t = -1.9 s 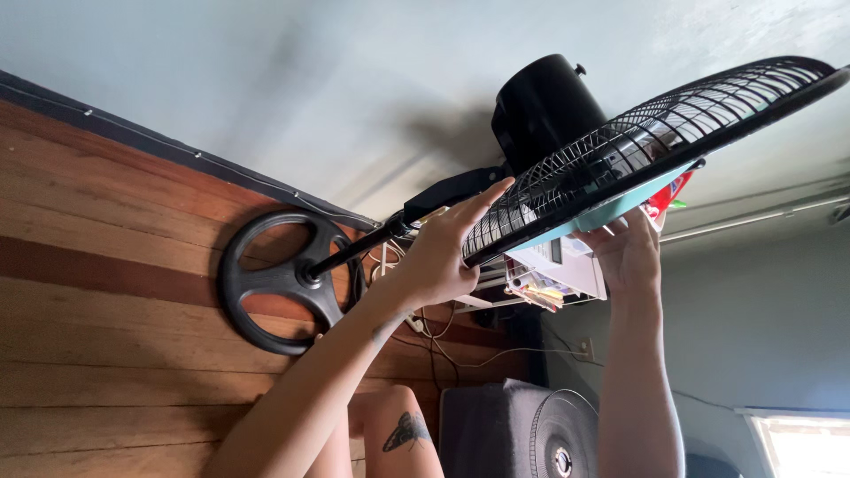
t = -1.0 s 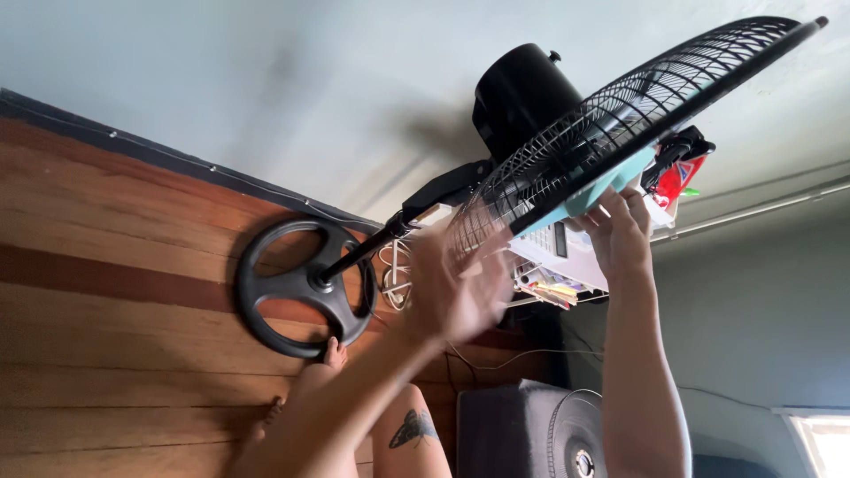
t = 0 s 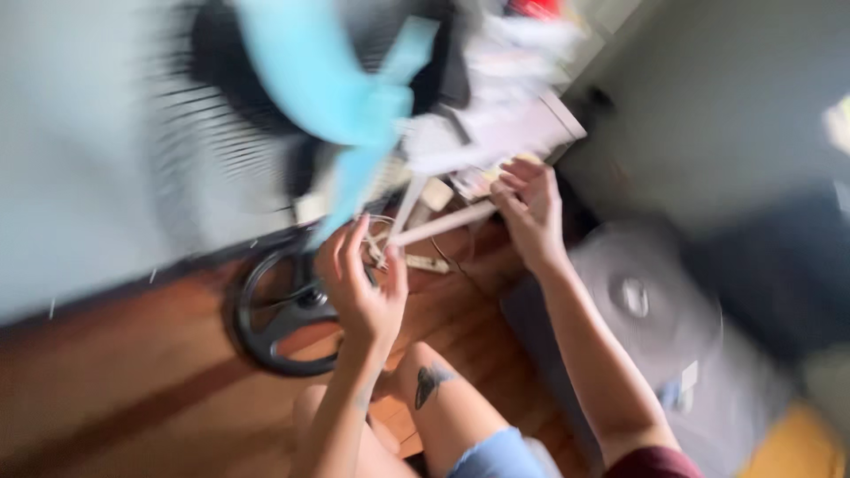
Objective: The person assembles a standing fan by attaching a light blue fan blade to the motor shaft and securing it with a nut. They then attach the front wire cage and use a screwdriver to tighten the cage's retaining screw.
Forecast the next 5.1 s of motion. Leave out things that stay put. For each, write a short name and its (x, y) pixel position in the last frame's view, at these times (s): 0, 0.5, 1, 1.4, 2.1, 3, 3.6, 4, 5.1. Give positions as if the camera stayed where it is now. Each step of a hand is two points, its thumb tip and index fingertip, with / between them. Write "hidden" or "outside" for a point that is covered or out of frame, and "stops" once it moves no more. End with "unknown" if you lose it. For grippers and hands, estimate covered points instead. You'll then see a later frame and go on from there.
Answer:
light blue fan blade: (377, 109) (377, 109) (377, 109) (377, 109) (377, 109) (252, 76) (284, 53) (281, 46) (267, 19)
blue-handled screwdriver: hidden (617, 328) (617, 328) (613, 322) (548, 228) (202, 180) (221, 166) hidden hidden
left hand: (391, 242)/(365, 219) (606, 307)/(618, 294) (629, 323)/(644, 310) (617, 317)/(626, 309) (532, 246)/(516, 230) (252, 210)/(198, 155) (252, 182)/(219, 157) (254, 155)/(222, 138) (161, 44)/(163, 63)
right hand: (496, 187)/(513, 160) (585, 314)/(596, 307) (590, 341)/(602, 350) (590, 328)/(590, 341) (496, 275)/(500, 260) (263, 110)/(286, 19) (303, 95)/(313, 4) (304, 92)/(312, 7) (317, 66)/(310, 10)

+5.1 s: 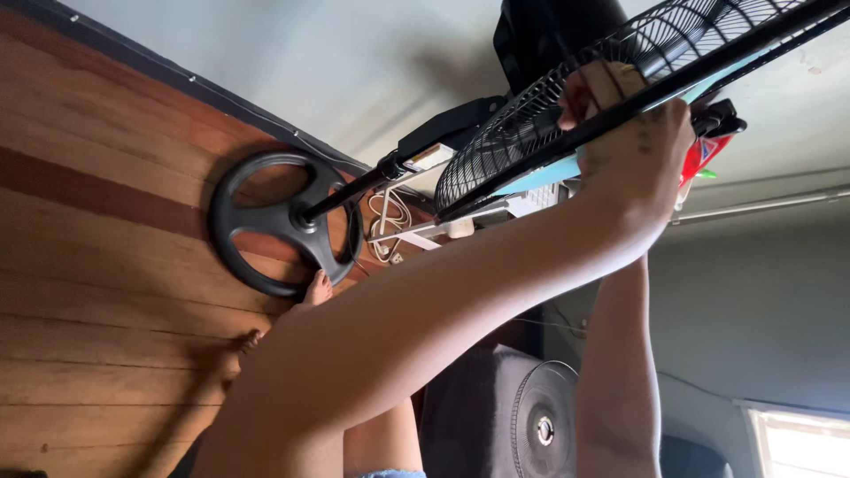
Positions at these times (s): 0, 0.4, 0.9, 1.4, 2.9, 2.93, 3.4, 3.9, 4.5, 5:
light blue fan blade: (624, 139) (593, 161) (576, 166) (619, 141) (629, 155) (632, 151) (625, 151) stops
blue-handled screwdriver: hidden hidden hidden hidden hidden hidden hidden (690, 442) outside outside
left hand: (604, 108)/(589, 116) (642, 134)/(662, 104) (585, 155)/(677, 120) (581, 175)/(581, 140) (596, 136)/(621, 88) (598, 138)/(624, 90) (600, 266)/(636, 224) (575, 452)/(614, 417) outside outside
right hand: (599, 182)/(626, 150) (605, 164)/(640, 133) (632, 148)/(692, 119) (605, 158)/(653, 128) (622, 165)/(696, 133) (618, 161)/(689, 130) (605, 222)/(662, 201) (605, 420)/(590, 407) outside outside

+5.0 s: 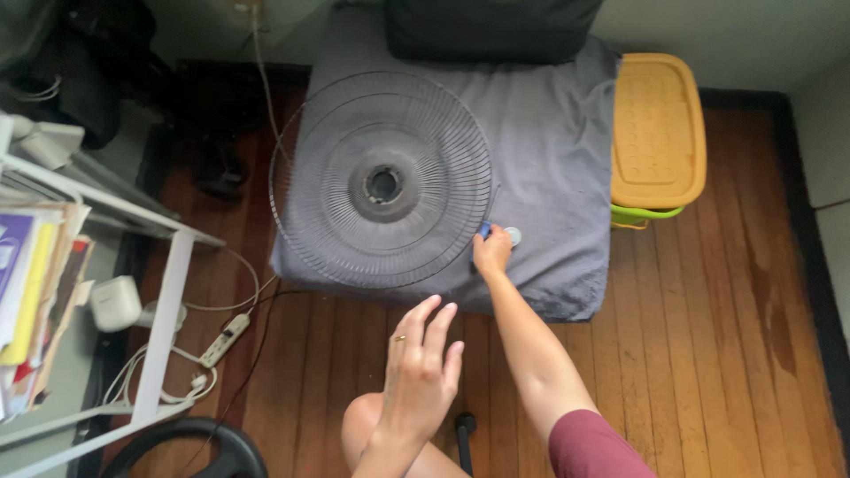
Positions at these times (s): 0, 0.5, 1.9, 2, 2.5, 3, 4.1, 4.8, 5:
blue-handled screwdriver: (487, 227) (452, 321) stops
left hand: (456, 345)/(448, 305) outside outside outside outside outside unknown
right hand: (474, 230)/(487, 227) (188, 368)/(199, 329) outside outside outside outside outside unknown

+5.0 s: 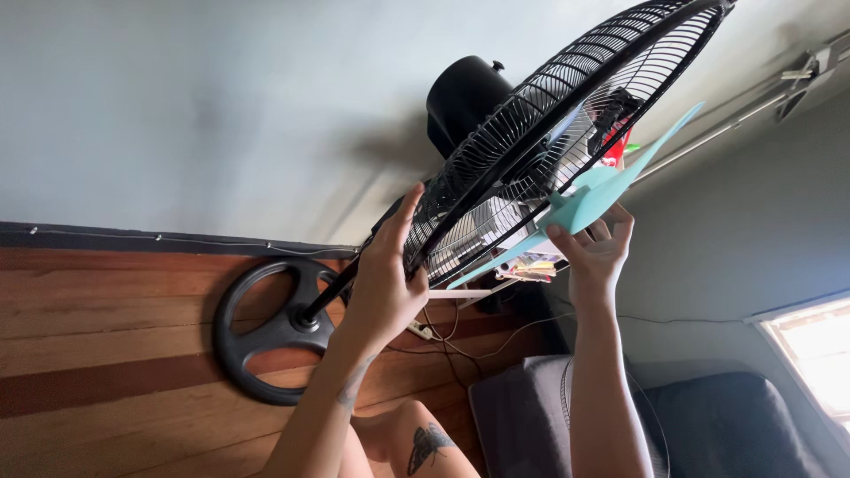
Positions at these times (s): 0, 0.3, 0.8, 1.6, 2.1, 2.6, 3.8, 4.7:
light blue fan blade: (584, 202) (581, 200) (572, 198) (566, 185) (567, 182) (552, 195) (517, 226) (517, 226)
left hand: (422, 267)/(417, 184) (418, 267)/(422, 187) (422, 270)/(426, 190) (441, 281)/(444, 195) (446, 281)/(446, 197) (442, 270)/(429, 186) (618, 411)/(643, 390) outside
right hand: (552, 227)/(599, 201) (552, 222)/(592, 204) (542, 220)/(590, 192) (534, 207)/(590, 173) (536, 203)/(586, 174) (512, 213)/(583, 168) (621, 394)/(649, 388) outside

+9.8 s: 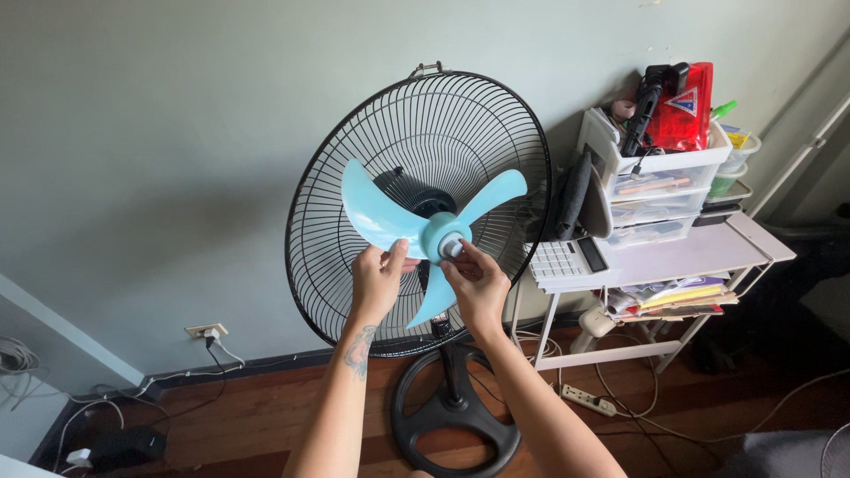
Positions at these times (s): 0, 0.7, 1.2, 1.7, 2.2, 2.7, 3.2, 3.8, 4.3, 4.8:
left hand: (404, 241)/(410, 242) (404, 240)/(410, 242) (406, 241)/(412, 242) (406, 241)/(412, 240) (443, 252)/(423, 240) (443, 247)/(423, 239) (443, 250)/(422, 237) (438, 250)/(420, 238) (438, 248)/(423, 239) (439, 249)/(427, 240)
right hand: (445, 264)/(461, 241) (460, 271)/(461, 247) (453, 250)/(462, 246) (457, 257)/(455, 240) (462, 259)/(465, 231) (462, 244)/(463, 251) (455, 258)/(447, 241) (461, 237)/(460, 247) (468, 241)/(471, 244) (446, 253)/(462, 240)

